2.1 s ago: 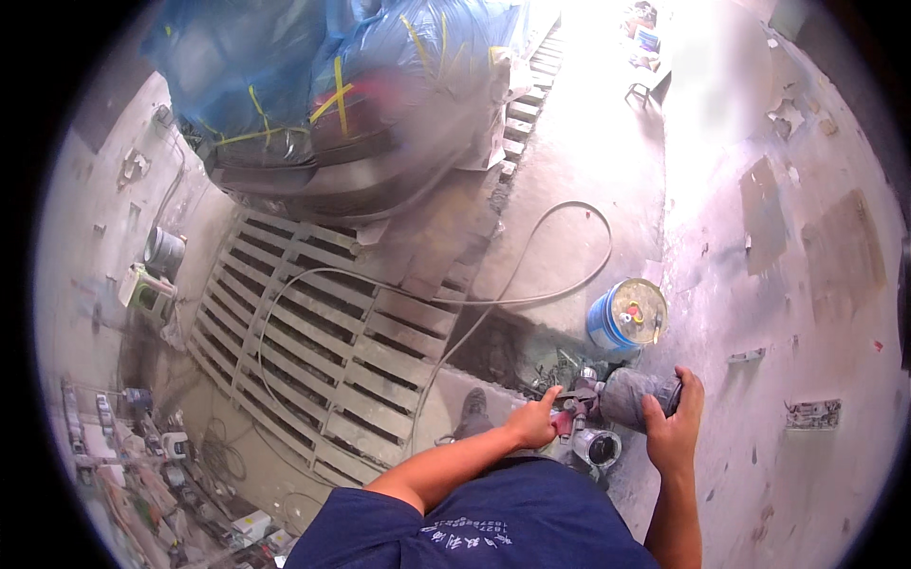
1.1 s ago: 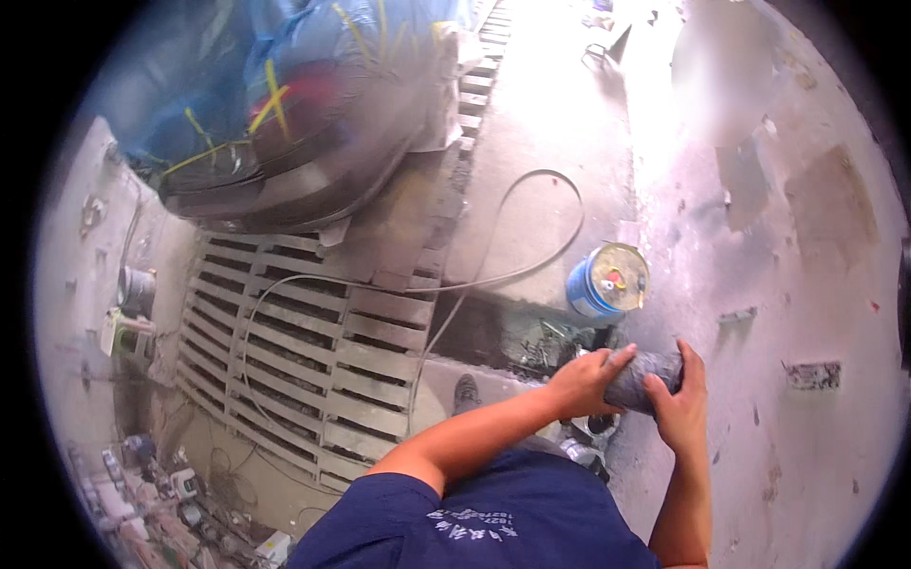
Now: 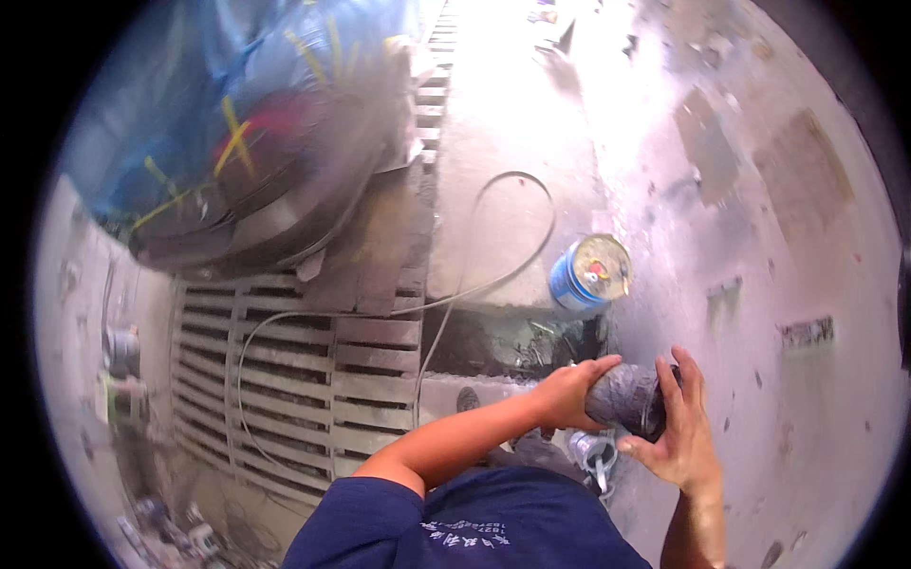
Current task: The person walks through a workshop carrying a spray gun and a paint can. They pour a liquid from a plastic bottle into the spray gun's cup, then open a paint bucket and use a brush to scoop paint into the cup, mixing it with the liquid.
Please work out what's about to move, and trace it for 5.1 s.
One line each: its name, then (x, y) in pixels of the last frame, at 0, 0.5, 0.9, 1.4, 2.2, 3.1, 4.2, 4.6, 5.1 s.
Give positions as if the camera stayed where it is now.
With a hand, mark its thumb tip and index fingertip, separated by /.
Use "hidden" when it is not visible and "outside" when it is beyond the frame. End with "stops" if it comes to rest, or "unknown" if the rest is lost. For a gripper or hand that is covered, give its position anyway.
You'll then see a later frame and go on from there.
spray gun with grey cup: (615, 395) (629, 485) outside outside outside outside outside stops
round black cup lid: (662, 403) (667, 511) outside outside outside outside (288, 552) (294, 555) (295, 553)
left hand: (603, 425)/(616, 355) (598, 499)/(642, 447) outside outside outside outside outside stops
right hand: (620, 440)/(660, 363) (622, 521)/(677, 481) outside outside outside outside (274, 548)/(289, 549) (280, 549)/(295, 550) (281, 547)/(296, 549)

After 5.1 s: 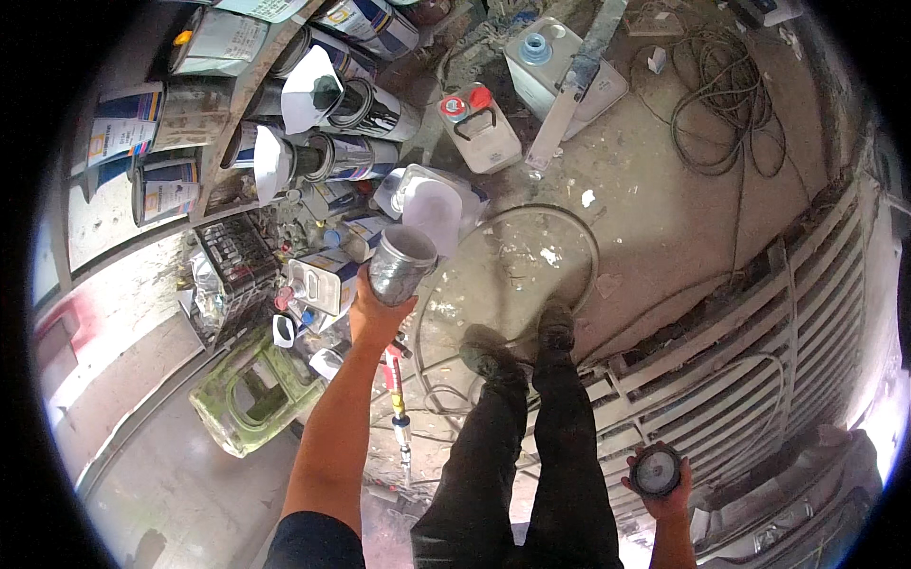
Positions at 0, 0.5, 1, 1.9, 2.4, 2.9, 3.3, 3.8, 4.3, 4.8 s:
spray gun with grey cup: (397, 275) (396, 272) (392, 267) (394, 264) (390, 262) (382, 274) (340, 335) (323, 561) outside outside
round black cup lid: (656, 471) (659, 468) (661, 471) (666, 473) (671, 468) (679, 461) (688, 451) (453, 559) outside outside
left hand: (415, 301)/(364, 265) (411, 300)/(359, 262) (405, 300)/(352, 259) (404, 297)/(353, 253) (403, 297)/(350, 252) (404, 309)/(342, 269) (375, 376)/(325, 322) outside/(291, 542) outside outside
right hand: (689, 456)/(659, 442) (692, 454)/(660, 440) (692, 456)/(664, 445) (699, 459)/(670, 446) (704, 452)/(675, 441) (712, 445)/(682, 432) (729, 433)/(689, 417) (430, 557)/(421, 518) outside outside

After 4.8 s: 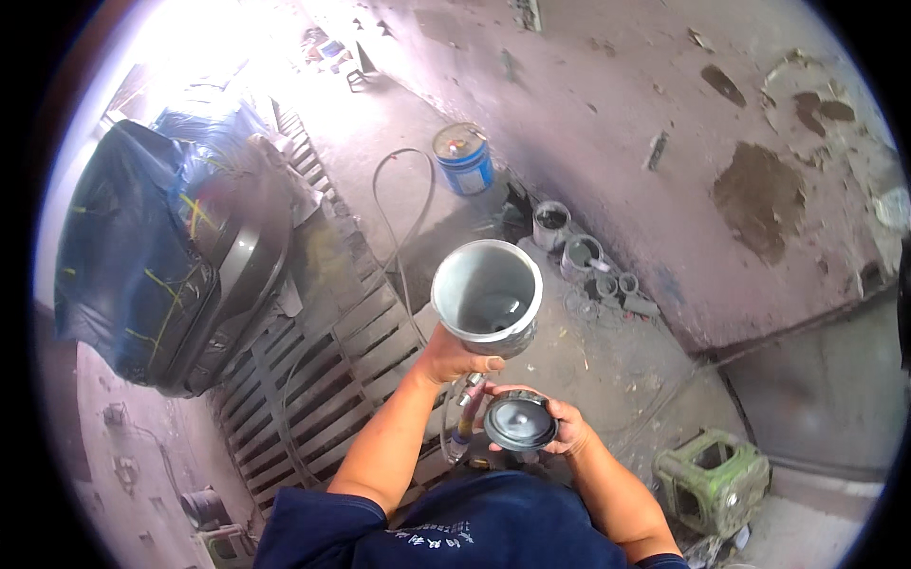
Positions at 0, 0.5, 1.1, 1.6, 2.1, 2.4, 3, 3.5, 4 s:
spray gun with grey cup: (487, 306) (462, 211) (424, 224) (442, 237) (460, 227) (456, 231) (443, 202) (452, 205) (453, 221)
round black cup lid: (520, 422) (467, 271) (477, 213) (495, 234) (512, 221) (499, 219) (463, 210) (461, 215) (460, 232)
left hand: (501, 364)/(498, 295) (408, 270)/(444, 264) (419, 257)/(415, 260) (446, 264)/(440, 260) (458, 252)/(453, 249) (455, 254)/(449, 250) (446, 220)/(447, 223) (450, 221)/(448, 221) (451, 237)/(448, 239)
right hand: (554, 400)/(491, 392) (495, 233)/(446, 260) (489, 187)/(466, 213) (506, 218)/(488, 236) (521, 208)/(504, 226) (509, 206)/(494, 223) (474, 197)/(457, 208) (486, 176)/(485, 184) (484, 140)/(487, 135)

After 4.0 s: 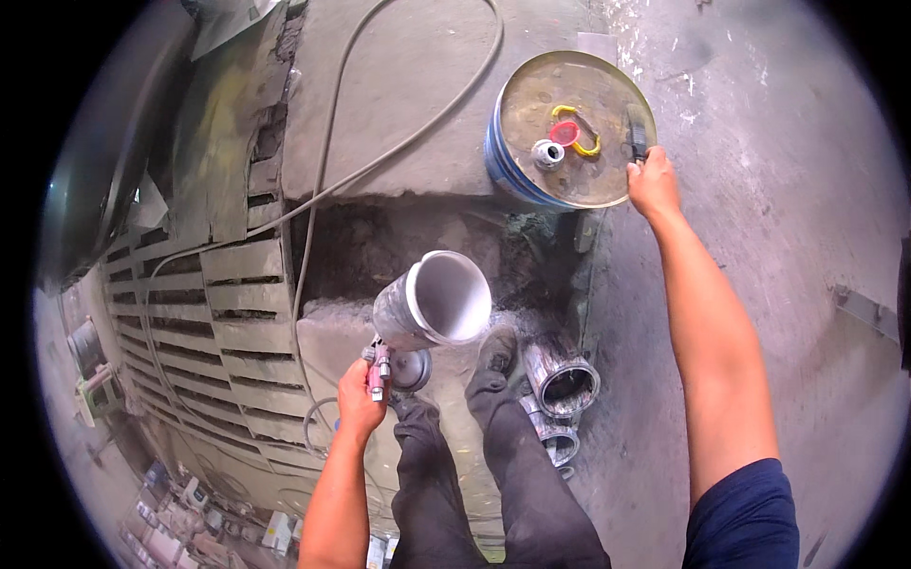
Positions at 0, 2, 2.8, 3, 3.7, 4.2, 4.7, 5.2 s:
spray gun with grey cup: (417, 309) (396, 307) (401, 329) (401, 332) (406, 334) (406, 335) (428, 311) (398, 323)
round black cup lid: (408, 368) (376, 360) (388, 384) (388, 384) (393, 387) (397, 387) (416, 370) (401, 377)
small paint brush: (639, 145) (498, 165) (399, 308) (402, 316) (404, 322) (414, 320) (497, 255) (565, 143)
blue metal drum: (569, 132) (520, 183) (451, 255) (456, 259) (457, 263) (458, 265) (480, 252) (526, 180)
left hand: (384, 371)/(378, 372) (358, 361)/(355, 362) (370, 382)/(370, 383) (372, 383)/(374, 382) (376, 385)/(378, 385) (380, 386)/(381, 387) (396, 373)/(393, 371) (379, 384)/(375, 380)
right hand: (631, 164)/(647, 158) (519, 199)/(524, 198) (416, 323)/(423, 313) (417, 330)/(425, 320) (420, 331)/(430, 323) (428, 335)/(435, 320) (507, 277)/(511, 280) (579, 172)/(580, 177)

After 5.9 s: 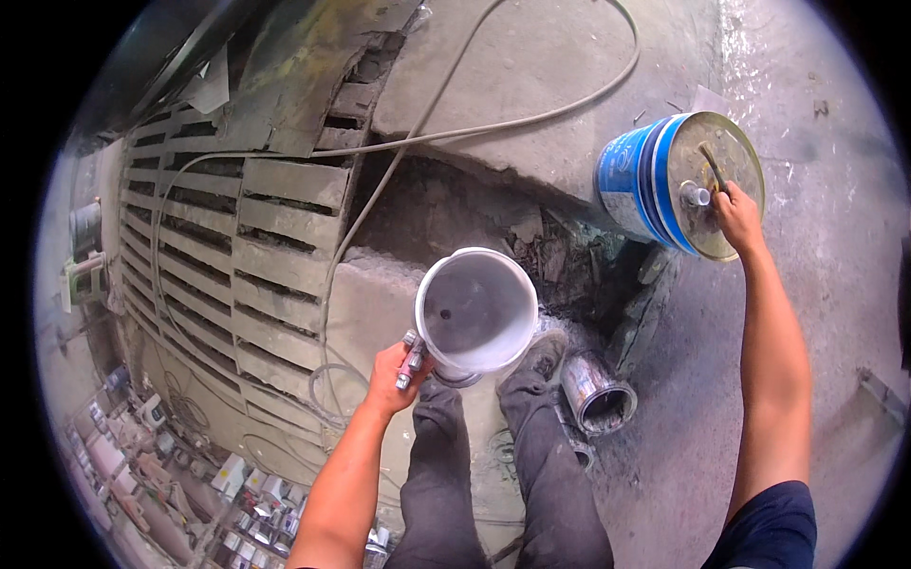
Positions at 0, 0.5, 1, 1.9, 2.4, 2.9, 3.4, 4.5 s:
spray gun with grey cup: (464, 316) (467, 323) (467, 309) (465, 317) (476, 315) (481, 314) (482, 319) (500, 313)
round black cup lid: (455, 374) (439, 367) (436, 352) (420, 344) (426, 338) (431, 337) (435, 345) (446, 354)
small paint brush: (715, 172) (751, 240) (763, 251) (539, 334) (554, 370) (568, 336) (548, 328) (610, 294)
left hand: (430, 363)/(424, 359) (416, 361)/(415, 354) (407, 342)/(402, 343) (395, 340)/(397, 335) (397, 334)/(402, 329) (403, 334)/(413, 326) (407, 339)/(416, 330) (423, 344)/(422, 334)
right hand: (719, 192)/(720, 194) (750, 267)/(759, 269) (744, 267)/(738, 284) (590, 372)/(570, 346) (596, 400)/(593, 384) (607, 364)/(604, 354) (552, 342)/(556, 335) (659, 306)/(654, 300)

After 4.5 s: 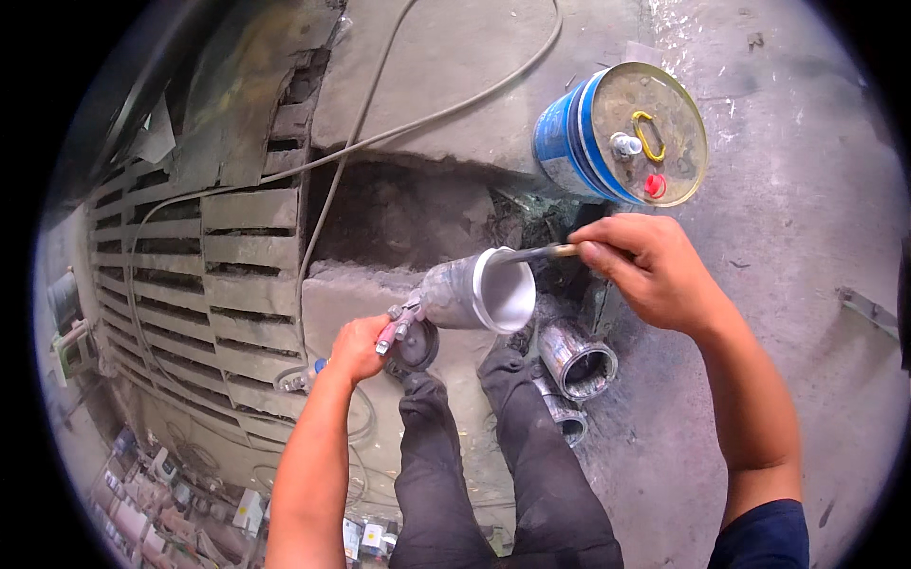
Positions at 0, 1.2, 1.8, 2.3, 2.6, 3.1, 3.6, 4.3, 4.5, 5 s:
spray gun with grey cup: (458, 296) (475, 312) (462, 306) (458, 305) (459, 307) (449, 305) (444, 298) (454, 295) (455, 304) (452, 306)
small paint brush: (538, 253) (522, 324) (548, 299) (524, 275) (516, 281) (521, 277) (527, 274) (510, 253) (530, 289) (525, 287)
left hand: (391, 339)/(388, 330) (403, 354)/(397, 344) (392, 350)/(386, 341) (384, 337)/(382, 332) (383, 332)/(383, 331) (379, 334)/(380, 329) (380, 335)/(375, 332) (392, 347)/(385, 338) stops
right hand: (590, 256)/(586, 251) (567, 333)/(556, 322) (605, 310)/(597, 297) (573, 290)/(570, 275) (555, 298)/(547, 282) (492, 315)/(499, 311) (577, 279)/(575, 269) (554, 272)/(553, 261) (570, 298)/(562, 287) (582, 312)/(566, 294)

